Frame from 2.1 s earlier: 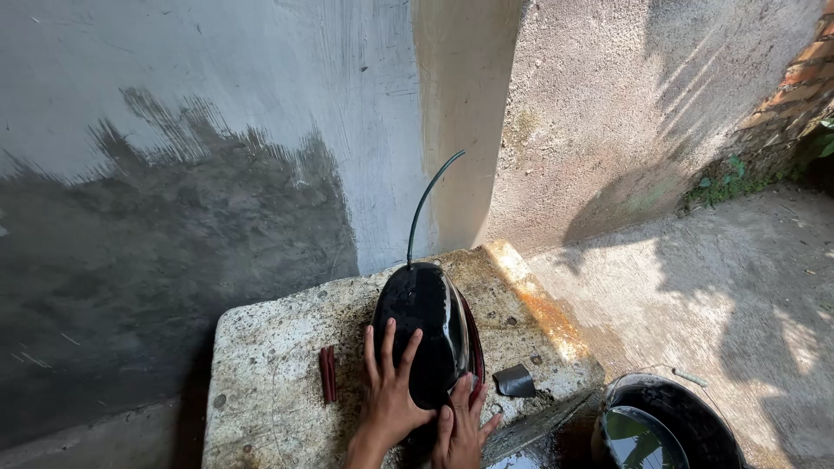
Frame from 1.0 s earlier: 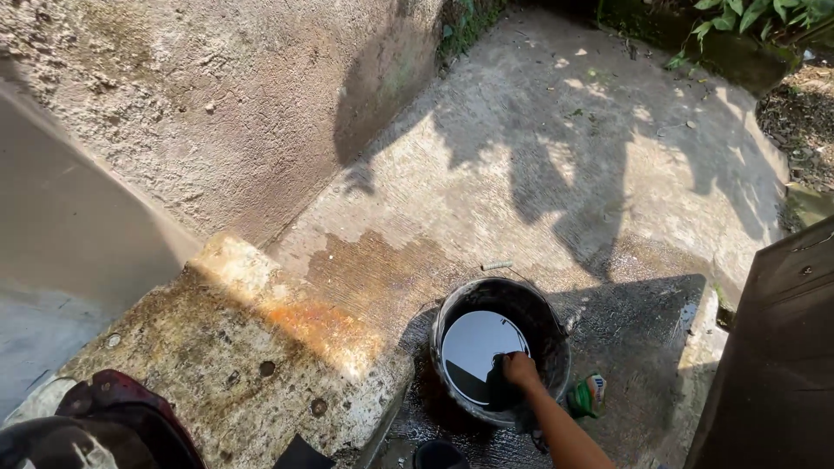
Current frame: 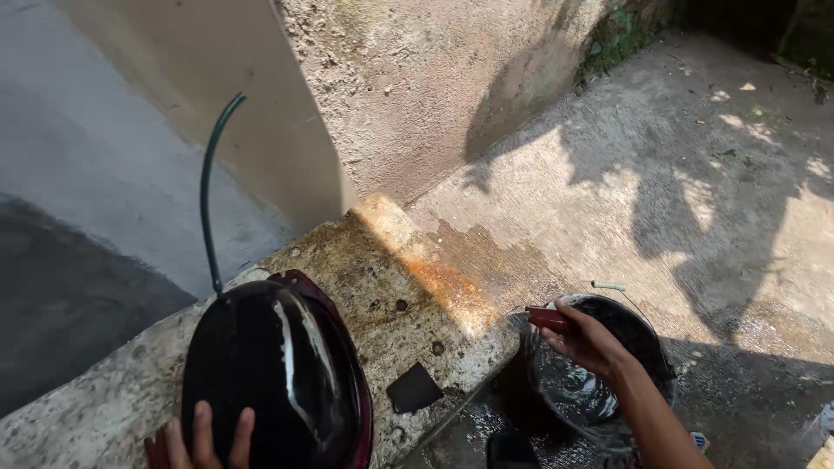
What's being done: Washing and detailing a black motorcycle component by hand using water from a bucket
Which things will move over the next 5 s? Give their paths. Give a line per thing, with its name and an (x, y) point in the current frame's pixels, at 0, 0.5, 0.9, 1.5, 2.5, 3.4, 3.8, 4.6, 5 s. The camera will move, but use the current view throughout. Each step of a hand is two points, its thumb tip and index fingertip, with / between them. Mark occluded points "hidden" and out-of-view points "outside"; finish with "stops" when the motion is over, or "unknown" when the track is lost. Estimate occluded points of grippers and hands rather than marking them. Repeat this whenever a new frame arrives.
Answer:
black and red motorcycle part with green hose: (271, 384) (394, 328) (402, 321) (397, 324) (388, 332) (380, 334) (379, 337) (377, 329) (371, 335)
folded reddish-brown sandpaper: (549, 319) (428, 317) (434, 353) (482, 283) (460, 327) (426, 281) (422, 293) (369, 363) (364, 368)
left hand: (238, 418)/(247, 407) (414, 406)/(384, 320) (386, 385)/(393, 316) (426, 392)/(375, 314) (387, 402)/(331, 307) (405, 397)/(352, 315) (400, 402)/(354, 317) (390, 401)/(333, 320) (406, 403)/(339, 326)
right hand: (556, 303)/(542, 316) (434, 299)/(426, 328) (421, 366)/(434, 324) (479, 289)/(471, 269) (455, 335)/(451, 309) (421, 328)/(422, 285) (403, 338)/(408, 301) (388, 400)/(364, 370) (385, 407)/(360, 376)

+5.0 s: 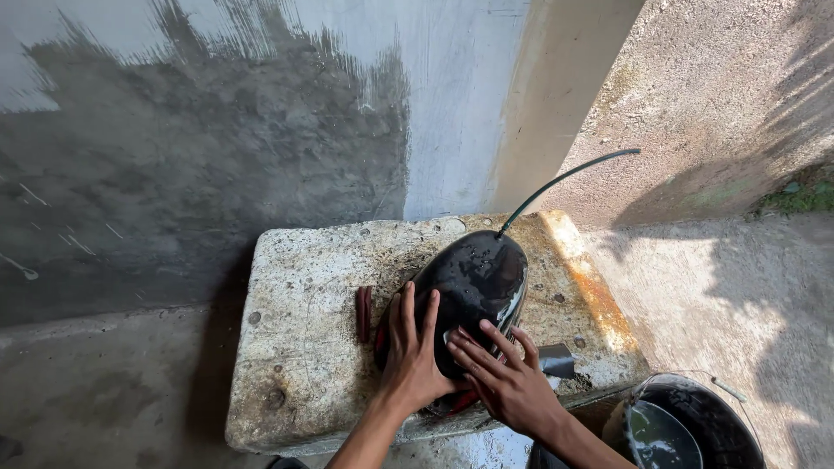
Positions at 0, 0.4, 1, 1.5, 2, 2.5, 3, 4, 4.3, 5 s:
folded reddish-brown sandpaper: (456, 339) (468, 321) (460, 325) (486, 296) (518, 290) (522, 257) (524, 265) (525, 271) (527, 265) (523, 290)
left hand: (475, 384)/(435, 293) (477, 384)/(405, 303) (473, 381)/(398, 303) (477, 383)/(402, 302) (464, 392)/(414, 296) (504, 372)/(452, 283) (501, 379)/(453, 284) (503, 373)/(452, 283) (501, 375)/(451, 285) (507, 382)/(452, 285)
right hand: (467, 381)/(453, 345) (469, 366)/(463, 329) (469, 361)/(458, 329) (496, 331)/(483, 297) (522, 324)/(512, 292) (522, 283)/(520, 257) (520, 293)/(521, 266) (519, 301)/(526, 273) (522, 290)/(528, 266) (516, 321)/(525, 290)

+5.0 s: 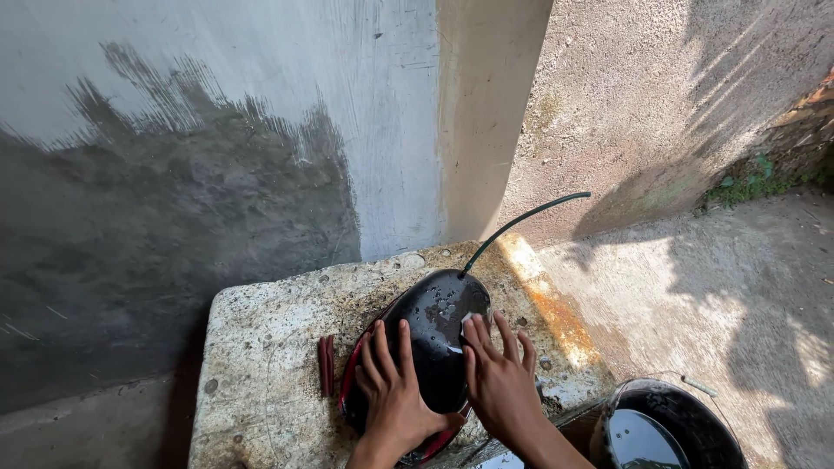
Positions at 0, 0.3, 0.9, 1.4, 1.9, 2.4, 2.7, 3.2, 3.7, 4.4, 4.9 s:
folded reddish-brown sandpaper: (469, 322) (471, 287) (469, 309) (465, 319) (469, 330) (475, 328) (480, 292) (481, 291) (481, 291) (475, 329) (476, 331)
right hand: (465, 355)/(471, 321) (470, 310)/(476, 288) (465, 339)/(473, 309) (461, 350)/(469, 322) (463, 361)/(472, 333) (465, 358)/(476, 331) (474, 310)/(483, 295) (474, 309)/(484, 294) (473, 311)/(484, 294) (469, 359)/(478, 332) (468, 361)/(477, 334)

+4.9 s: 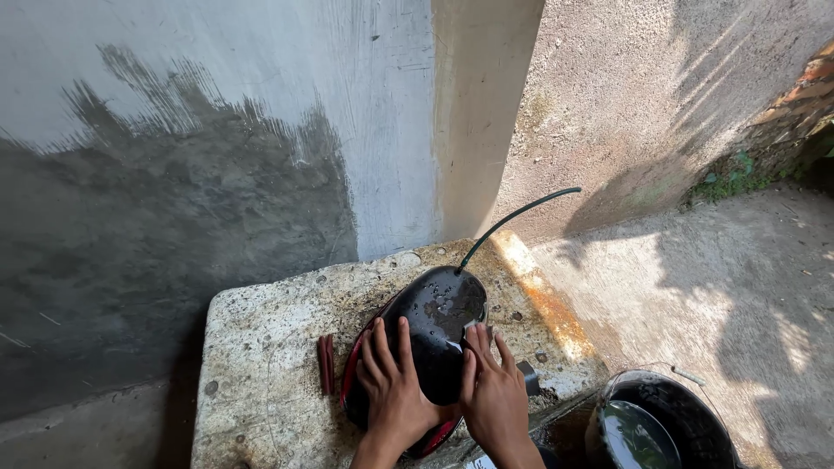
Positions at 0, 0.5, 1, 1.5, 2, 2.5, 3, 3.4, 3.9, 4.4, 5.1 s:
folded reddish-brown sandpaper: (472, 328) (472, 327) (472, 320) (471, 321) (474, 310) (478, 308) (477, 299) (471, 315) (471, 310) (468, 301) (474, 292)
right hand: (465, 359)/(472, 331) (466, 355)/(473, 330) (465, 345)/(474, 322) (465, 346)/(473, 324) (466, 333)/(477, 310) (470, 329)/(481, 307) (470, 320)/(480, 300) (463, 339)/(474, 318) (465, 333)/(475, 313) (460, 325)/(470, 302) (466, 315)/(476, 292)

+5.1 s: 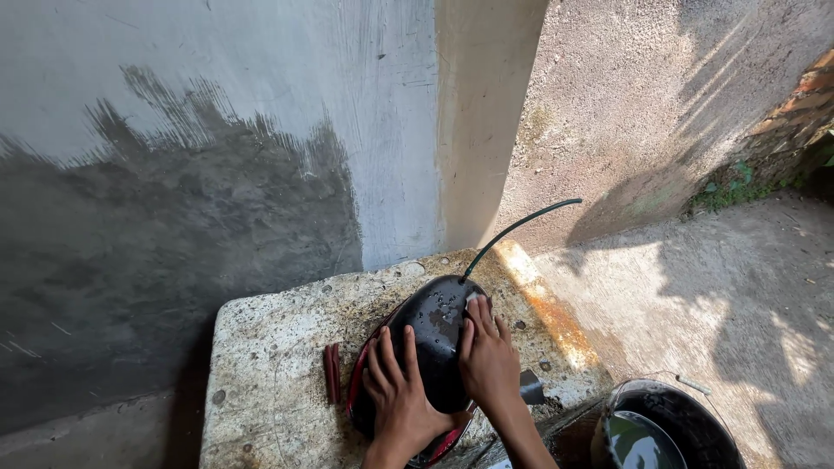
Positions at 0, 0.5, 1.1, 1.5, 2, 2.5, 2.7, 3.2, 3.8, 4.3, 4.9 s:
folded reddish-brown sandpaper: (474, 301) (475, 299) (478, 327) (481, 297) (477, 293) (478, 293) (479, 324) (473, 329) (474, 319) (480, 323) (482, 297)
right hand: (466, 324)/(477, 301) (470, 320)/(478, 299) (471, 357)/(477, 329) (475, 318)/(484, 295) (473, 312)/(482, 291) (472, 306)/(484, 288) (475, 350)/(483, 326) (468, 361)/(474, 331) (472, 347)/(474, 322) (476, 352)/(481, 325) (476, 318)/(486, 298)

